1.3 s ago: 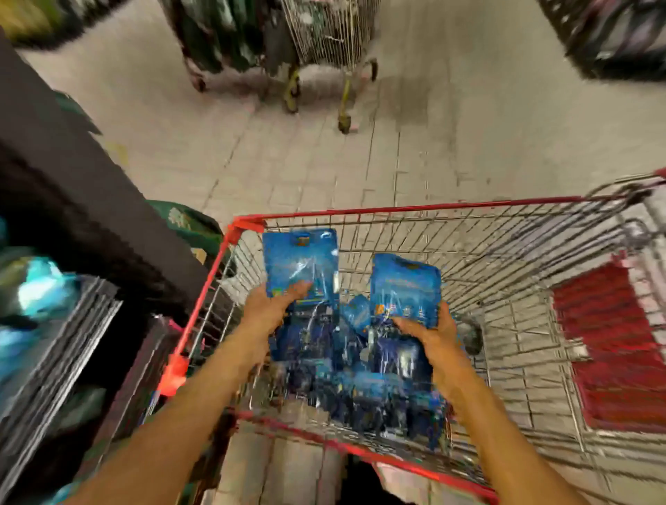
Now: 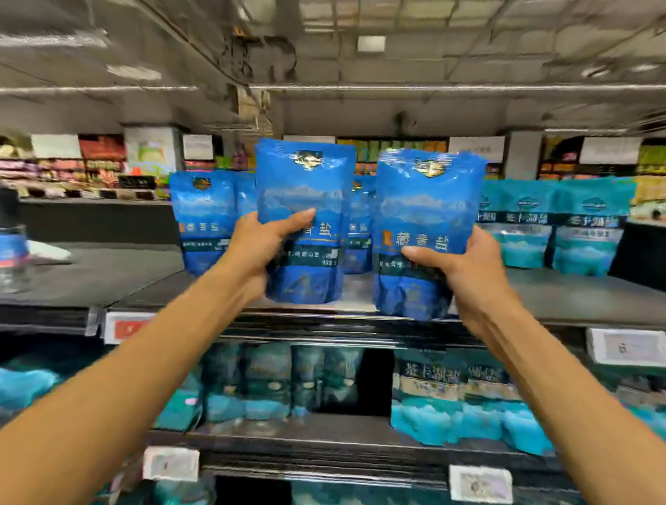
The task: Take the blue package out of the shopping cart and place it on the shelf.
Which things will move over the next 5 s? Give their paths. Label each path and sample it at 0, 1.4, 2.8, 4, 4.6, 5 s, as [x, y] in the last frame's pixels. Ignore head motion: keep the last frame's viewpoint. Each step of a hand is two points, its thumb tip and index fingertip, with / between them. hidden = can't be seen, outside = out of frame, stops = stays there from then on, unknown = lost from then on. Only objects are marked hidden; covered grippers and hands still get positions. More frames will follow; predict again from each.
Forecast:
blue salt pouch: [425, 233] [354, 229] [346, 234] stops
left hand: [316, 216]/[308, 214] [299, 269]/[279, 263] [617, 479]/[610, 484] outside outside outside
right hand: [403, 257]/[419, 227] [347, 261]/[361, 245] outside unknown

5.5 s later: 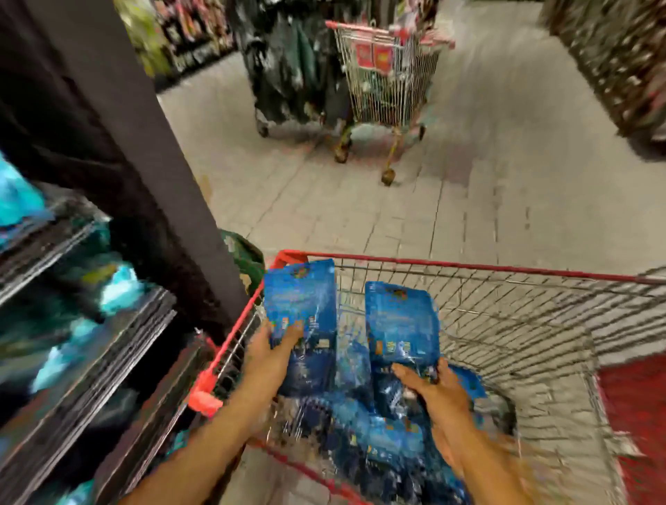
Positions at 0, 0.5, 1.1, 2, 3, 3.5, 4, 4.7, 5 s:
blue salt pouch: [302, 327] outside hidden hidden hidden hidden hidden hidden hidden
blue salt pouch: [403, 344] [0, 285] hidden hidden hidden hidden hidden hidden hidden
blue salt pouch: hidden hidden hidden hidden hidden hidden [349, 403] [344, 420] [340, 409]
blue salt pouch: [383, 453] [383, 453] [383, 453] [383, 453] [383, 453] [383, 453] [383, 453] [384, 454] [393, 438]
left hand: [299, 326]/[299, 321] outside unknown
right hand: [392, 371]/[410, 353] outside/[36, 288] unknown

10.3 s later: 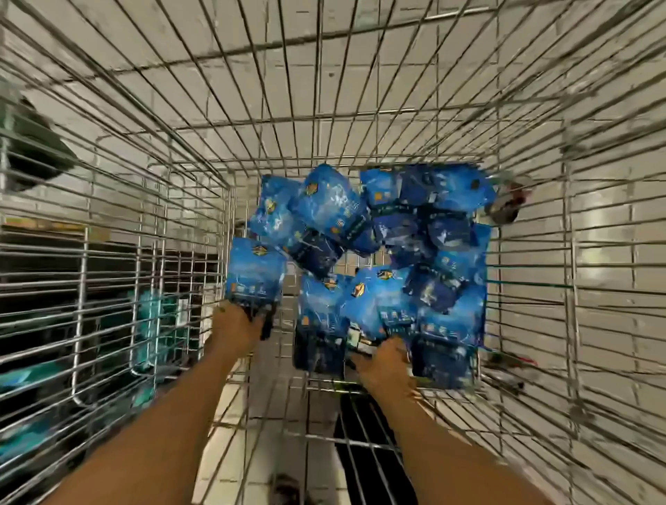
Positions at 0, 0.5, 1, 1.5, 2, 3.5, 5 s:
blue salt pouch: [254, 283] [258, 289] [259, 284] outside hidden hidden hidden
blue salt pouch: [364, 310] [345, 312] [374, 313] hidden hidden hidden hidden
left hand: [265, 312]/[245, 319] [289, 315]/[253, 305] [279, 314]/[261, 309] unknown
right hand: [349, 356]/[383, 346] [341, 342]/[365, 329] [358, 339]/[366, 327] unknown

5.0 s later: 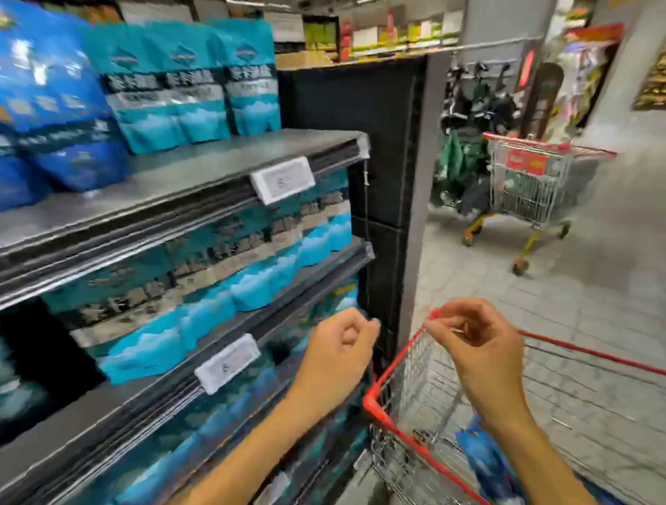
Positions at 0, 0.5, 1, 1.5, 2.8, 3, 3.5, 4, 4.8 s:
blue salt pouch: outside outside outside outside [467, 370] [406, 329] [108, 241] outside outside
blue salt pouch: outside outside outside outside [573, 414] [522, 359] [306, 228] [46, 61] [19, 98]
left hand: [374, 323]/[358, 350] [528, 435]/[534, 444] outside outside [472, 387]/[459, 362] [414, 346]/[394, 323] [137, 265]/[83, 228] outside outside
right hand: [424, 325]/[439, 313] [616, 486]/[614, 474] outside outside [561, 439]/[556, 429] [511, 395]/[510, 372] [297, 279]/[296, 239] [43, 130]/[34, 93] [34, 157]/[41, 131]

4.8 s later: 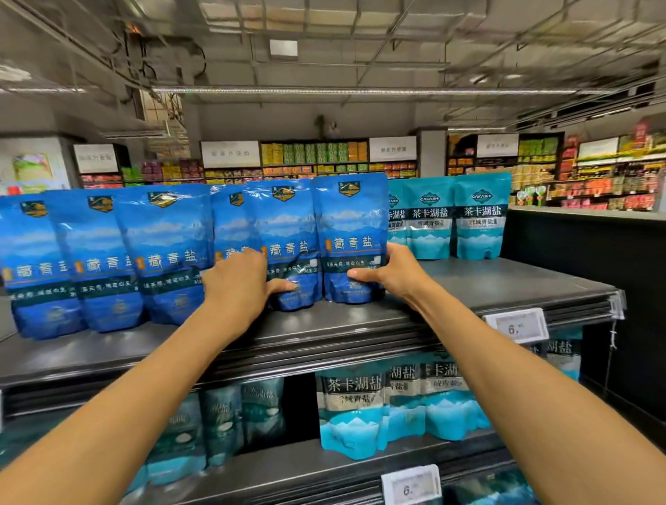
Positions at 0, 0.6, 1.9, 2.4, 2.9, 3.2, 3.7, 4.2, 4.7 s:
blue salt pouch: [352, 238] [351, 238] hidden hidden hidden hidden hidden hidden [376, 250]
left hand: [297, 281]/[253, 270] [286, 270]/[247, 294] outside unknown
right hand: [347, 273]/[353, 257] [348, 271]/[378, 263] outside unknown

